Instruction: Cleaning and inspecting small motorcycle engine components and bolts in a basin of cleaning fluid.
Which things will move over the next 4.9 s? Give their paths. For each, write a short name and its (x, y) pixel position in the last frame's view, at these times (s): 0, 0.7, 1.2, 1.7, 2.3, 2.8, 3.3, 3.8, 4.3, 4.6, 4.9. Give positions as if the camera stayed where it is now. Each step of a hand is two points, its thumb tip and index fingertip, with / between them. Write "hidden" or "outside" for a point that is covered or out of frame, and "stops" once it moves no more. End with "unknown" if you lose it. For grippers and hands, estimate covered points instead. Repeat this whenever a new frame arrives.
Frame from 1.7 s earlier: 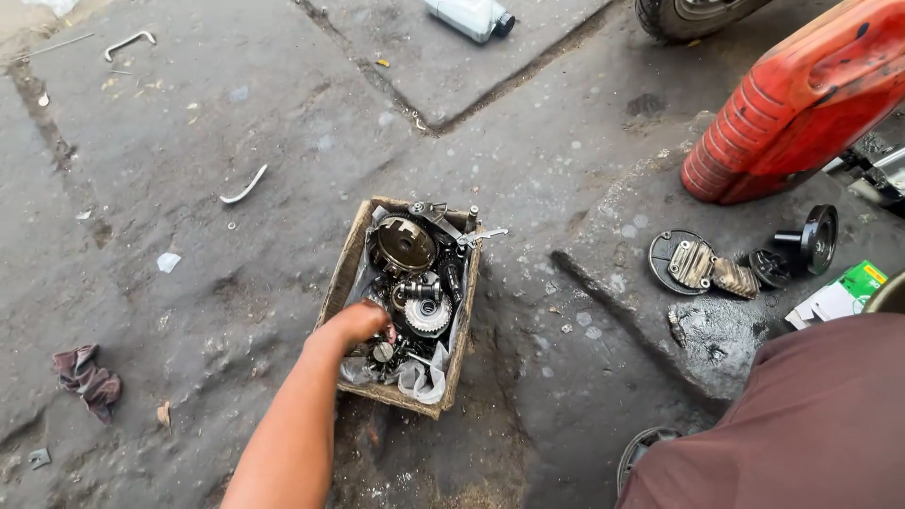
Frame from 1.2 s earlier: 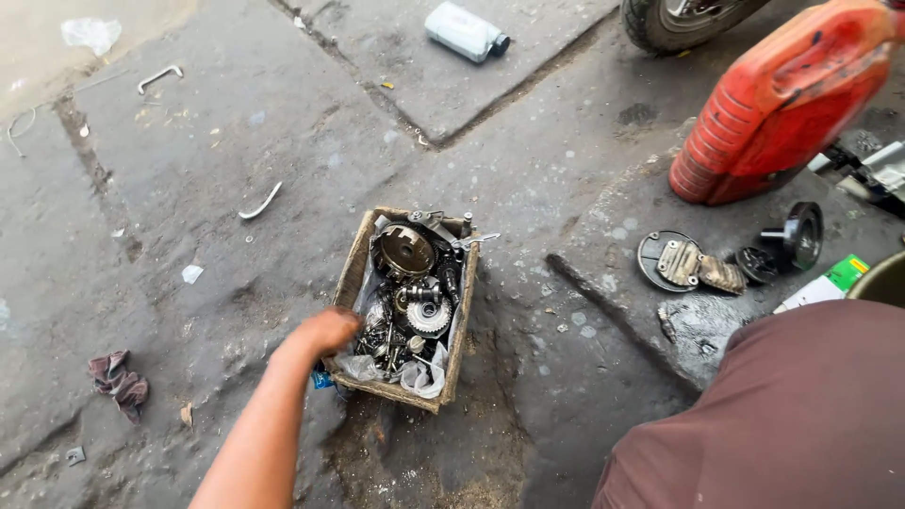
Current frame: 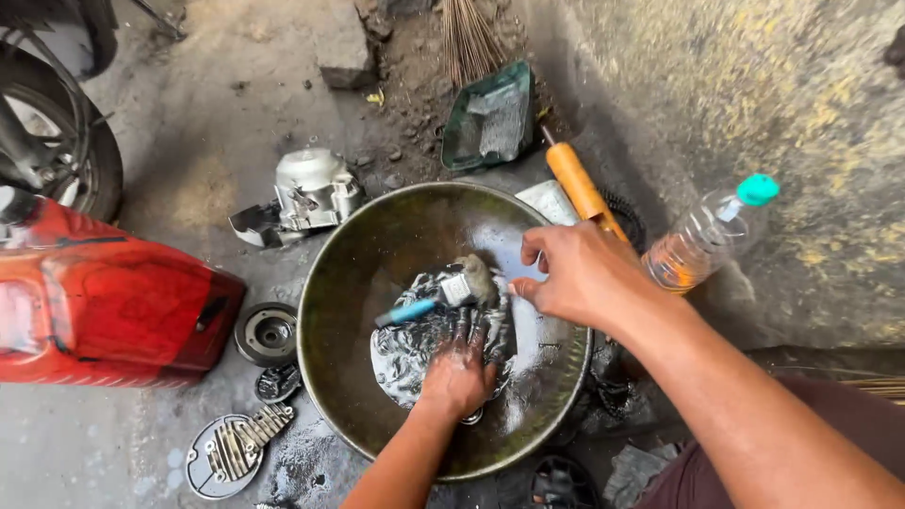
handful of bolts and small metal engine parts: hidden hidden hidden (444, 385) (450, 379) (459, 382) (448, 398) (440, 404) (443, 410) (446, 425) (440, 410)
left hand: (494, 368)/(480, 321) (464, 372)/(471, 340) (466, 370)/(461, 342) (455, 405)/(453, 361) (467, 396)/(457, 350) (443, 377)/(449, 356) (430, 383)/(440, 371) (435, 376)/(430, 387) (439, 375)/(443, 394) (437, 370)/(444, 383) (417, 363)/(431, 353)
right hand: (514, 293)/(532, 264) (525, 287)/(542, 259) (524, 288)/(543, 261) (512, 299)/(532, 269) (505, 323)/(519, 296) (496, 371)/(479, 351) (478, 383)/(461, 364) (458, 428)/(446, 366) (457, 422)/(442, 385) (444, 417)/(452, 390) (425, 387)/(439, 374)

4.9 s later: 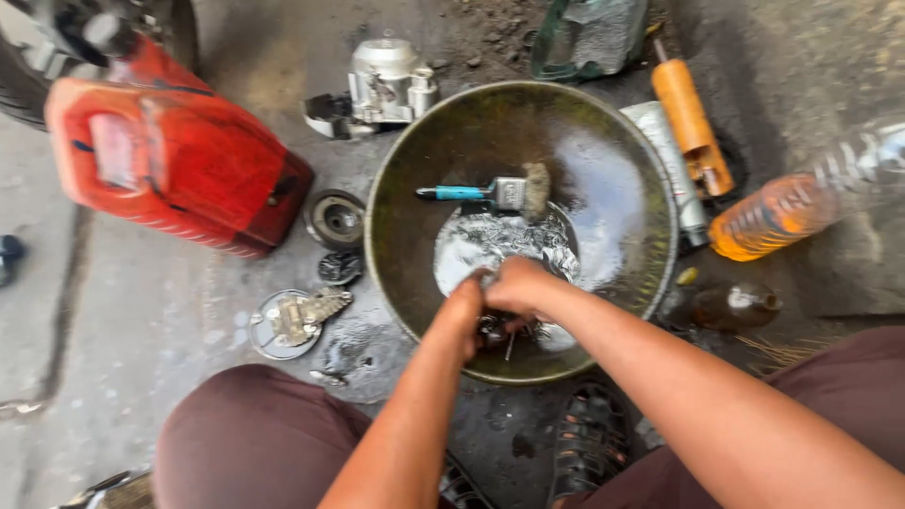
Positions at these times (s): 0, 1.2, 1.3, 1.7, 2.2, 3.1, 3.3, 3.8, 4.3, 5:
handful of bolts and small metal engine parts: (495, 325) (508, 324) (512, 325) (512, 319) (470, 281) (454, 273) stops
left hand: (479, 278)/(491, 272) (498, 306)/(495, 302) (497, 304)/(495, 301) (495, 283)/(499, 285) (447, 255)/(470, 243) (431, 247)/(451, 237) (420, 244)/(441, 240) (419, 244)/(437, 244) (421, 245)/(441, 244) (428, 244)/(447, 245)
right hand: (485, 300)/(499, 293) (533, 333)/(525, 310) (536, 332)/(524, 303) (507, 315)/(517, 298) (529, 303)/(530, 282) (530, 294)/(523, 280) (527, 272)/(548, 275) (499, 322)/(496, 292) (520, 321)/(509, 307) (529, 338)/(527, 329)

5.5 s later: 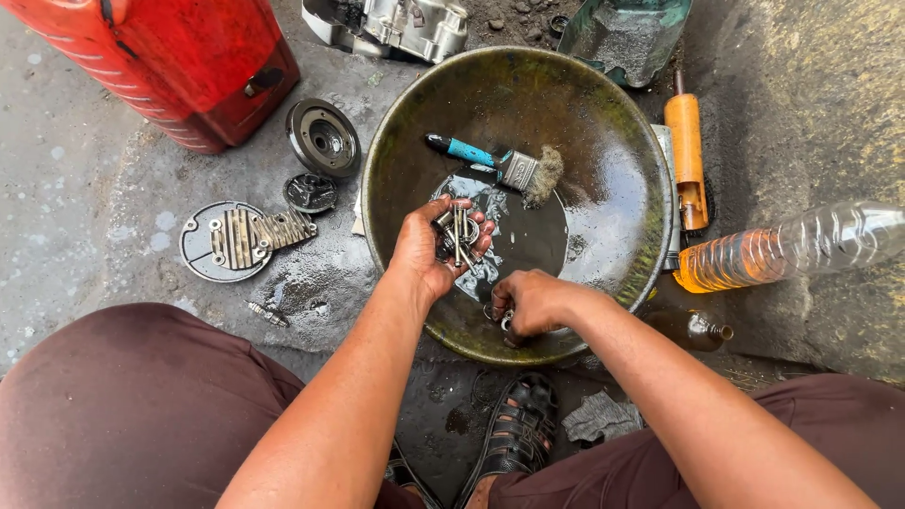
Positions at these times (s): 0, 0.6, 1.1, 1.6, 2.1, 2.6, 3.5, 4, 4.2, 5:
handful of bolts and small metal engine parts: (458, 236) (469, 245) (473, 256) (469, 236) (460, 233) (450, 216) (456, 218) (460, 220) (463, 222) (468, 230)
left hand: (444, 198)/(465, 204) (455, 212)/(482, 212) (466, 217)/(490, 220) (454, 200)/(483, 200) (440, 202)/(472, 193) (424, 185)/(455, 173) (434, 186)/(468, 177) (438, 187)/(469, 183) (441, 190)/(473, 184) (450, 199)/(484, 194)
right hand: (513, 342)/(504, 319) (521, 306)/(514, 303) (482, 225)/(473, 217) (492, 242)/(507, 234) (492, 228)/(502, 216) (509, 309)/(493, 287) (509, 320)/(496, 308) (504, 330)/(508, 311) (511, 316)/(500, 312) (515, 309)/(519, 298)

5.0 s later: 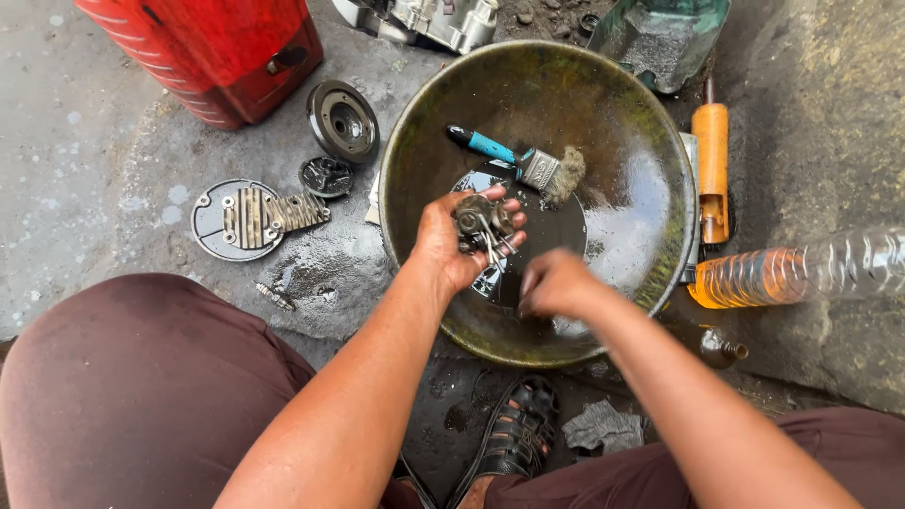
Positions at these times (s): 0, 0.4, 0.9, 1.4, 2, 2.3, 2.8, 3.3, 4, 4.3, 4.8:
handful of bolts and small metal engine parts: (484, 225) (493, 236) (470, 191) (462, 180) (461, 181) (462, 181) (465, 187) (478, 211) (472, 191) (445, 166) (456, 168)
left hand: (468, 192)/(502, 189) (487, 203)/(508, 203) (443, 156)/(481, 145) (435, 145)/(473, 131) (436, 147)/(472, 135) (437, 150)/(473, 137) (439, 154)/(476, 141) (462, 180)/(495, 174) (448, 156)/(484, 145) (419, 134)/(454, 115) (427, 134)/(465, 119)
right hand: (524, 309)/(528, 298) (510, 246)/(506, 226) (528, 268)/(513, 226) (483, 283)/(480, 258) (464, 294)/(464, 272) (478, 307)/(472, 290) (491, 311)/(481, 306) (511, 237)/(502, 217) (535, 243)/(524, 216) (485, 262)/(471, 228) (482, 305)/(472, 287)

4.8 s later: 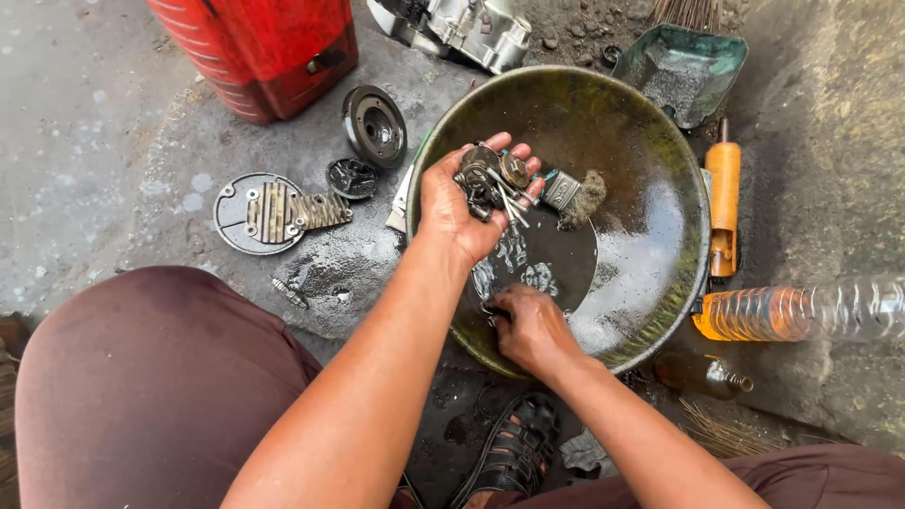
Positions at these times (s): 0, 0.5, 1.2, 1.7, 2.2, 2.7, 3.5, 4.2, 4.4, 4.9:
handful of bolts and small metal engine parts: (492, 181) (490, 185) (494, 196) (498, 221) (496, 196) (493, 199) (500, 207) (481, 178) (485, 179) (488, 187)
left hand: (468, 146)/(506, 135) (467, 149)/(506, 136) (472, 162)/(510, 154) (494, 190)/(513, 187) (476, 161)/(513, 155) (471, 166)/(509, 157) (479, 170)/(516, 165) (458, 144)/(495, 132) (463, 145)/(500, 134) (466, 152)/(502, 145)
right hand: (500, 317)/(491, 299) (531, 331)/(507, 317) (525, 330)/(517, 322) (524, 224)/(506, 202) (517, 325)/(522, 316) (501, 313)/(503, 302) (555, 178)/(548, 173) (506, 304)/(489, 274) (514, 323)/(494, 297) (541, 278)/(537, 268)

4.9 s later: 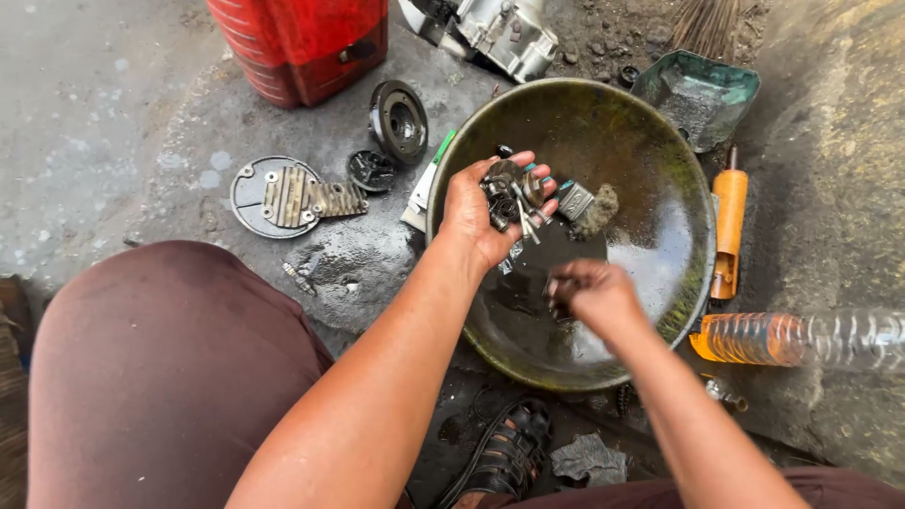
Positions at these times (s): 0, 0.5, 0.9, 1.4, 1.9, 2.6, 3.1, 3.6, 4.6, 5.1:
handful of bolts and small metal engine parts: (512, 195) (517, 200) (506, 179) (501, 172) (481, 139) (489, 147) (501, 155) (509, 160) (650, 147) (662, 159)
left hand: (494, 159)/(530, 155) (498, 159)/(536, 156) (487, 146)/(525, 137) (477, 134)/(516, 121) (453, 105)/(489, 88) (461, 109)/(498, 92) (475, 121)/(511, 104) (481, 125)/(519, 109) (618, 116)/(661, 97) (645, 111)/(662, 121)
right hand: (553, 289)/(549, 278) (603, 254)/(590, 226) (541, 310)/(528, 273) (518, 300)/(513, 276) (511, 264)/(509, 229) (514, 248)/(514, 210) (567, 285)/(558, 251) (541, 316)/(532, 286) (393, 228)/(384, 217) (381, 212)/(392, 225)

